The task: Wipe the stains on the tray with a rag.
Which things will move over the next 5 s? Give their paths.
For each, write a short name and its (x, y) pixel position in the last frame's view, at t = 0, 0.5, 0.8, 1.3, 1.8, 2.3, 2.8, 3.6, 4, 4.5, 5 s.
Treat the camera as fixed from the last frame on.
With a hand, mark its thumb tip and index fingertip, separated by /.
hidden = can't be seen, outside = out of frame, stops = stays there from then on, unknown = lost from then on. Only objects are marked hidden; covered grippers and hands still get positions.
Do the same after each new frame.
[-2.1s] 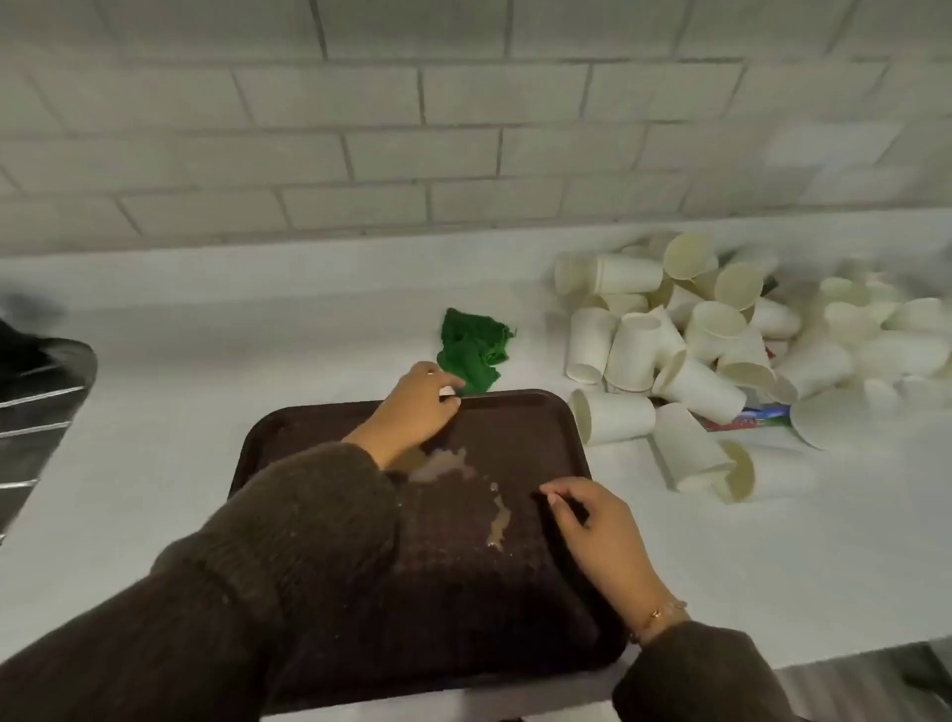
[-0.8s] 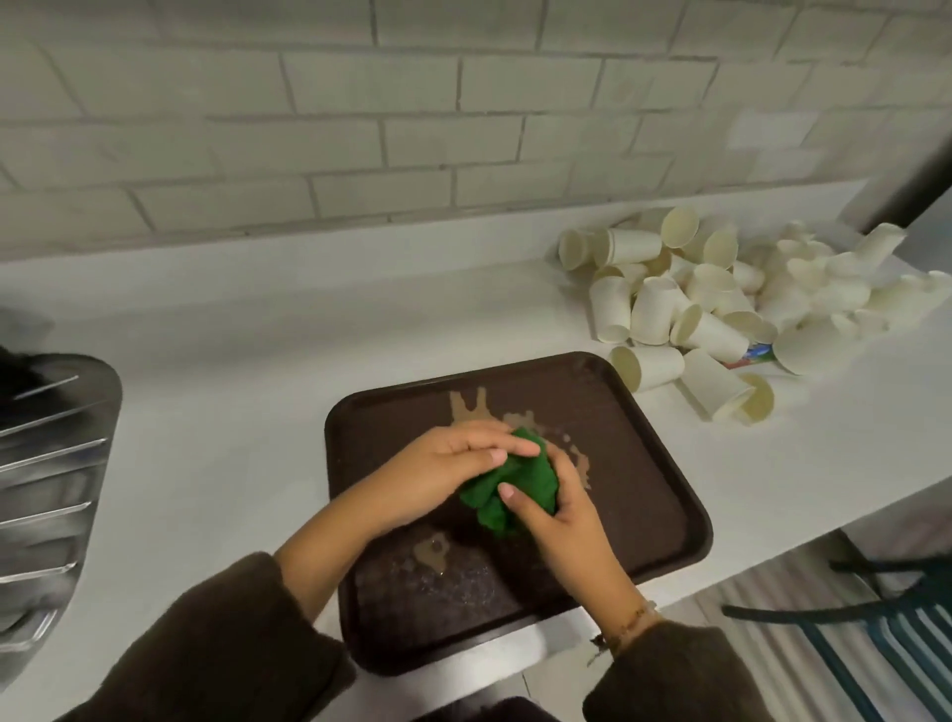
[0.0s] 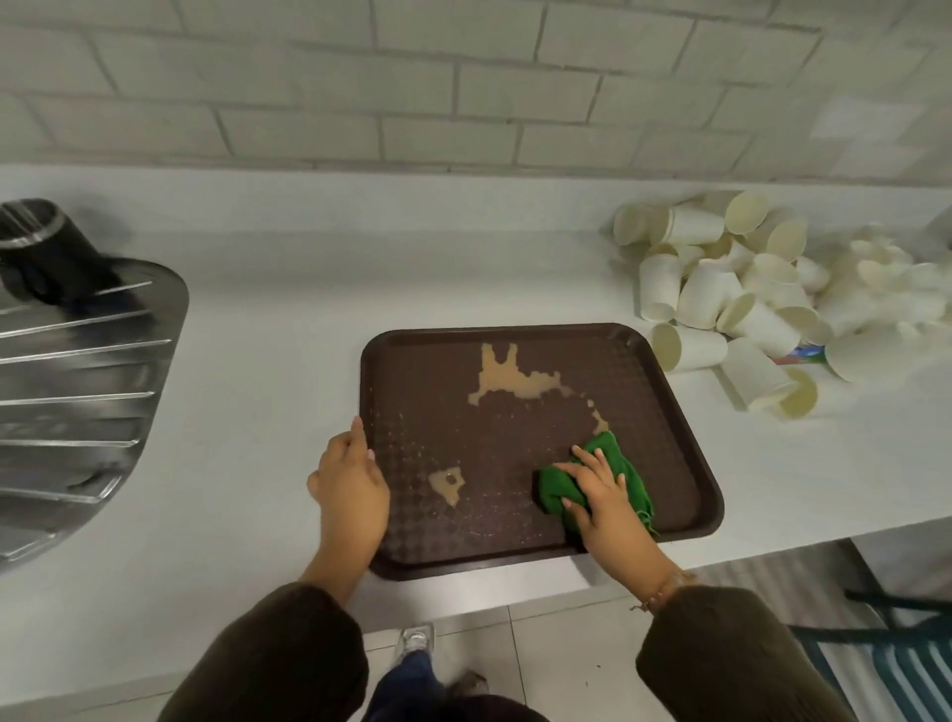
green rag: (598, 485) (448, 469) (532, 480) (533, 475) (598, 484) (596, 421) (581, 491) (506, 448) (582, 413) (496, 376) (527, 447)
left hand: (364, 450)/(351, 418) (356, 454)/(355, 418) (363, 454)/(353, 419) (363, 460)/(350, 419) (371, 460)/(347, 417) (375, 457)/(353, 420) (385, 463)/(361, 421) (376, 464)/(355, 425) stops
right hand: (565, 496)/(552, 460) (423, 495)/(398, 460) (526, 508)/(487, 470) (495, 499)/(481, 445) (582, 517)/(555, 483) (568, 415)/(582, 375) (561, 511)/(555, 475) (488, 464)/(486, 434) (573, 421)/(574, 388) (471, 375)/(479, 335) (516, 469)/(488, 431)

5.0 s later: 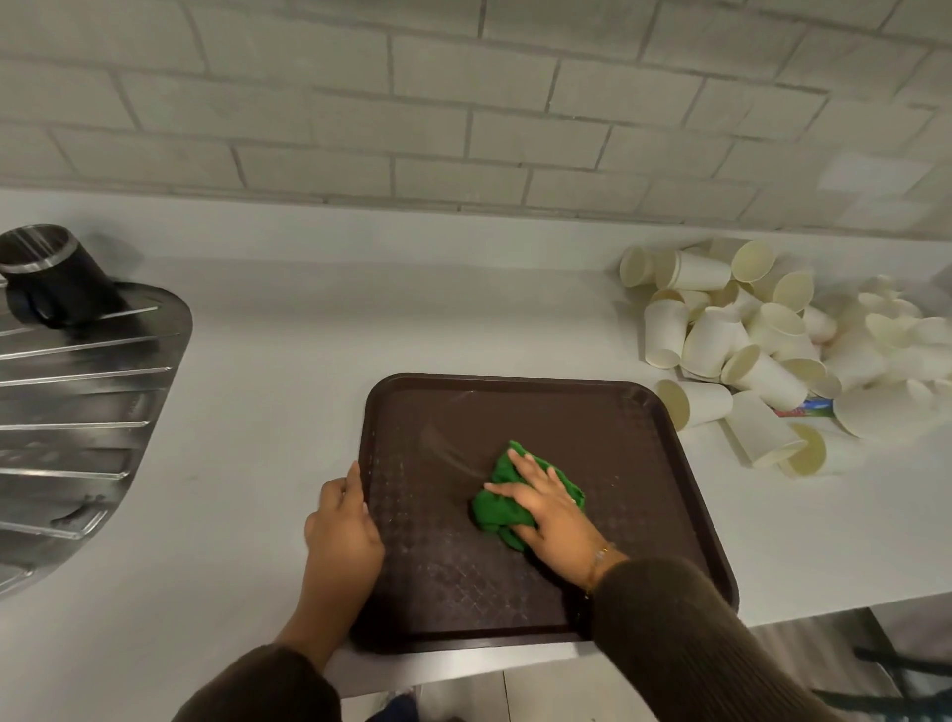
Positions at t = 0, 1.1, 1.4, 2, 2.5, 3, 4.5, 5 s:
green rag: (524, 496) (423, 450) (523, 488) (448, 499) (637, 503) (510, 412) (580, 464) (429, 305)
brown plastic tray: (535, 506) (545, 503) (539, 503) (537, 498) (533, 509) (541, 503) (507, 515) (507, 515)
left hand: (369, 505)/(351, 465) (360, 505)/(353, 472) (364, 504)/(351, 463) (352, 516)/(347, 481) (371, 509)/(354, 466) (370, 500)/(356, 463) (355, 487)/(339, 451) (335, 400)/(324, 368)
right hand: (511, 519)/(485, 477) (396, 479)/(379, 437) (513, 513)/(485, 468) (436, 533)/(407, 484) (626, 521)/(623, 471) (478, 410)/(512, 378) (589, 487)/(566, 447) (429, 315)/(422, 297)

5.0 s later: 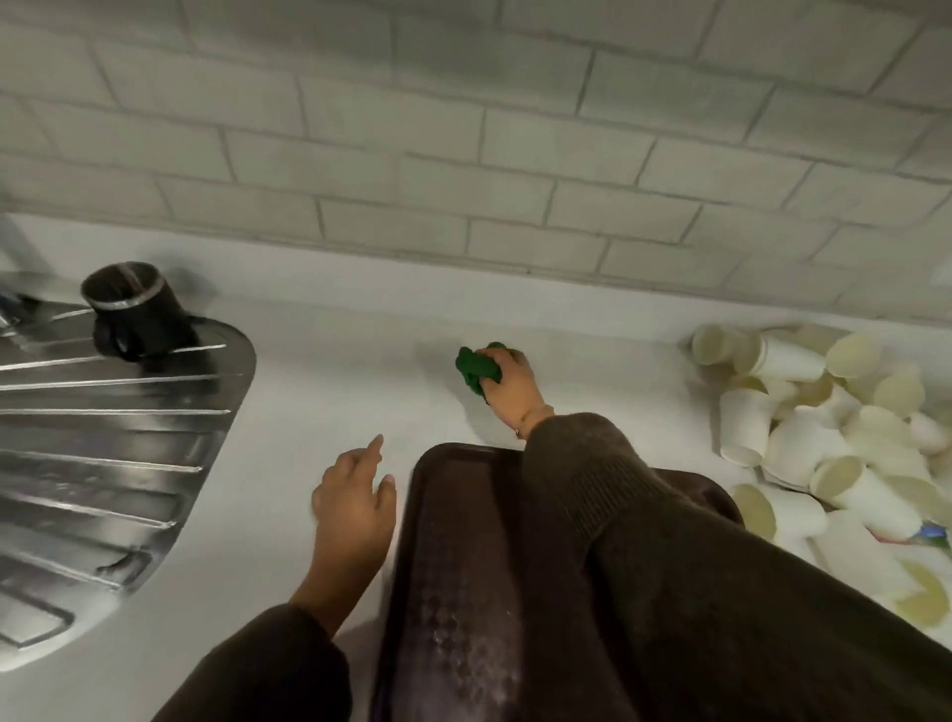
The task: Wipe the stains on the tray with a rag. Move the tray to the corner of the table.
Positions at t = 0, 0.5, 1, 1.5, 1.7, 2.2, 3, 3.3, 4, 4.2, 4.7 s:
green rag: (482, 368) (448, 368) stops
brown plastic tray: (535, 610) (535, 610) (539, 603) (536, 640) (540, 699) outside outside outside outside outside outside
left hand: (383, 475)/(375, 437) (417, 449)/(424, 419) (546, 447)/(555, 445) (539, 486)/(545, 483) (530, 526)/(535, 521) outside outside outside outside outside outside
right hand: (484, 383)/(477, 362) (487, 423)/(484, 406) (603, 702)/outside outside outside outside outside outside outside outside outside

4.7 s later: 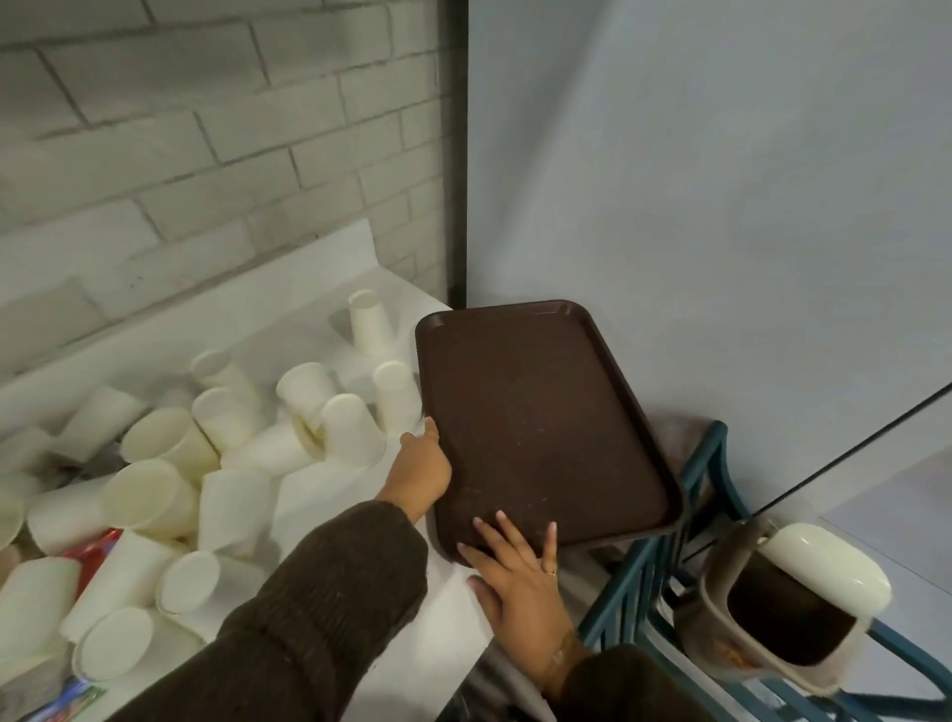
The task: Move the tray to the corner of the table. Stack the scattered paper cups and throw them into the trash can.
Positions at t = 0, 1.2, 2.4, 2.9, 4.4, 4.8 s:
brown plastic tray: (535, 421) (409, 369) (397, 360) stops
left hand: (437, 449)/(430, 416) (312, 369)/(269, 338) (168, 566)/(177, 527) outside outside outside
right hand: (474, 587)/(456, 561) (416, 479)/(417, 479) (293, 547)/(280, 544) outside outside outside

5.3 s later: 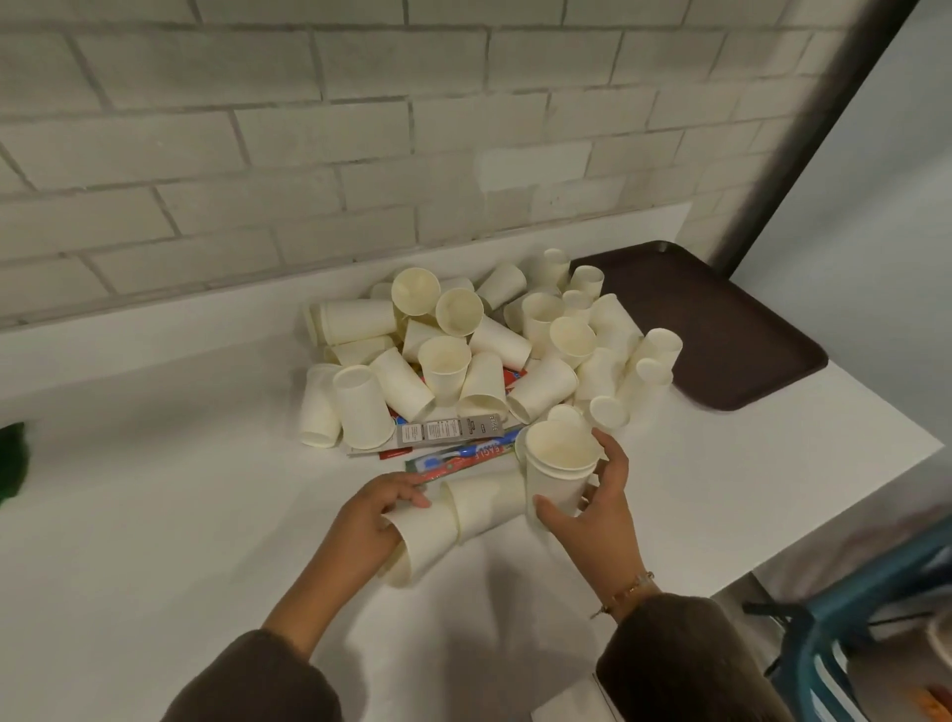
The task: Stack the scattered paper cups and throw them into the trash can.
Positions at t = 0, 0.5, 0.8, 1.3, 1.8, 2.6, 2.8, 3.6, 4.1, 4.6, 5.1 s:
white paper cups: (558, 467) (567, 504) (621, 516) (718, 511) (936, 651) outside hidden hidden hidden hidden hidden
white paper cups: (421, 536) (486, 522) (516, 509) (586, 517) (816, 582) outside outside hidden hidden hidden hidden
white paper cups: (483, 386) (483, 386) (483, 386) (483, 386) (483, 386) (483, 386) (483, 386) (483, 386) (483, 386) (475, 378) (517, 373)
left hand: (394, 532)/(433, 500) (477, 515)/(513, 468) (513, 499)/(539, 474) (584, 489)/(595, 480) (825, 553)/(839, 533) outside outside (926, 511)/(949, 506) (540, 461)/(563, 442) (391, 447)/(409, 425) (430, 367)/(436, 350)
right hand: (529, 497)/(585, 429) (540, 532)/(589, 470) (595, 541)/(647, 482) (694, 535)/(745, 526) (907, 658)/(951, 645) outside outside outside (619, 459)/(613, 454) (481, 395)/(480, 356) (543, 355)/(536, 335)

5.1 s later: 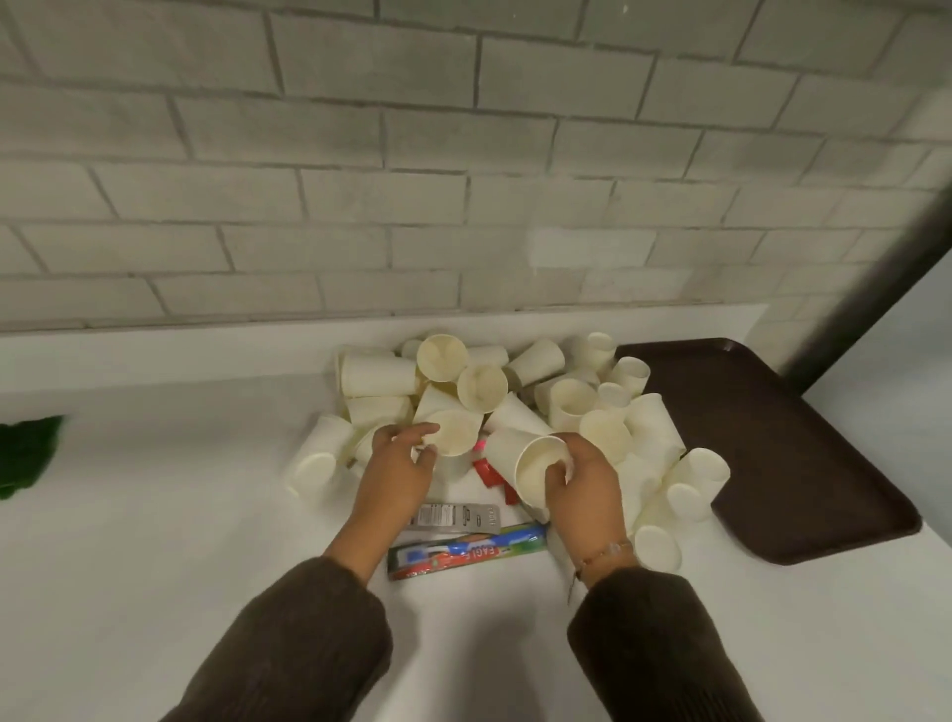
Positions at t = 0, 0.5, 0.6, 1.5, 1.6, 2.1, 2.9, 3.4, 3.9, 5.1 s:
white paper cups: (530, 463) (502, 399) (494, 392) (536, 415) (535, 432) (571, 462) outside outside outside hidden
white paper cups: (451, 436) (431, 433) (415, 422) (443, 364) (441, 363) (463, 364) outside outside outside hidden
left hand: (431, 444)/(442, 426) (415, 436)/(416, 418) (394, 426)/(399, 406) (421, 344)/(425, 316) (421, 346)/(425, 322) (445, 343)/(445, 328) outside outside outside outside
right hand: (554, 456)/(553, 431) (528, 394)/(520, 375) (521, 391)/(510, 371) (567, 412)/(560, 382) (563, 427)/(557, 398) (615, 463)/(601, 425) outside outside outside outside

